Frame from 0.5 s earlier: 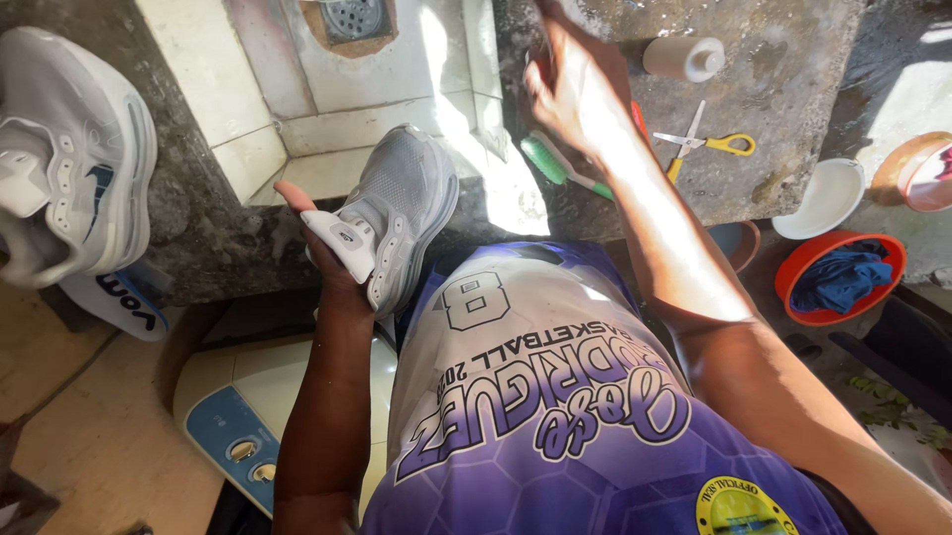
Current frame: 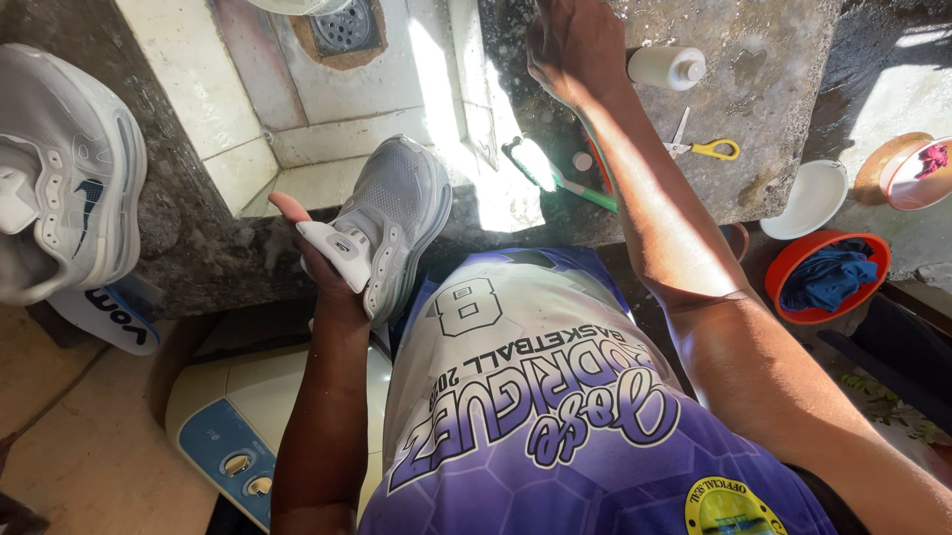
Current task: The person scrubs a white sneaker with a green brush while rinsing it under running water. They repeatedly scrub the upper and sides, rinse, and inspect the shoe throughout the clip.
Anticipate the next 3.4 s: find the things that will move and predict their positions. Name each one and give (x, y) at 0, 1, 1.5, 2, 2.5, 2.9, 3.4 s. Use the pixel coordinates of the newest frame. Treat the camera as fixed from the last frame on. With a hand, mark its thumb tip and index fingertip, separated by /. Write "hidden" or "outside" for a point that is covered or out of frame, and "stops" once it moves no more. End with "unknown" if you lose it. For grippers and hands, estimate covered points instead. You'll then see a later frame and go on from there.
white mesh sneaker: (387, 226) (380, 227) (362, 236) (365, 232) (370, 227) (372, 214) (380, 204)
green brush: (558, 177) (558, 177) (500, 184) (482, 190) (464, 196) (449, 202) (463, 188)
left hand: (276, 212)/(342, 179) (268, 216)/(371, 190) (279, 229)/(367, 195) (281, 224)/(374, 193) (288, 215)/(379, 190) (286, 206)/(381, 180) (291, 196)/(355, 184)
right hand: (540, 22)/(546, 0) (505, 183)/(493, 133) (517, 188)/(498, 138) unknown

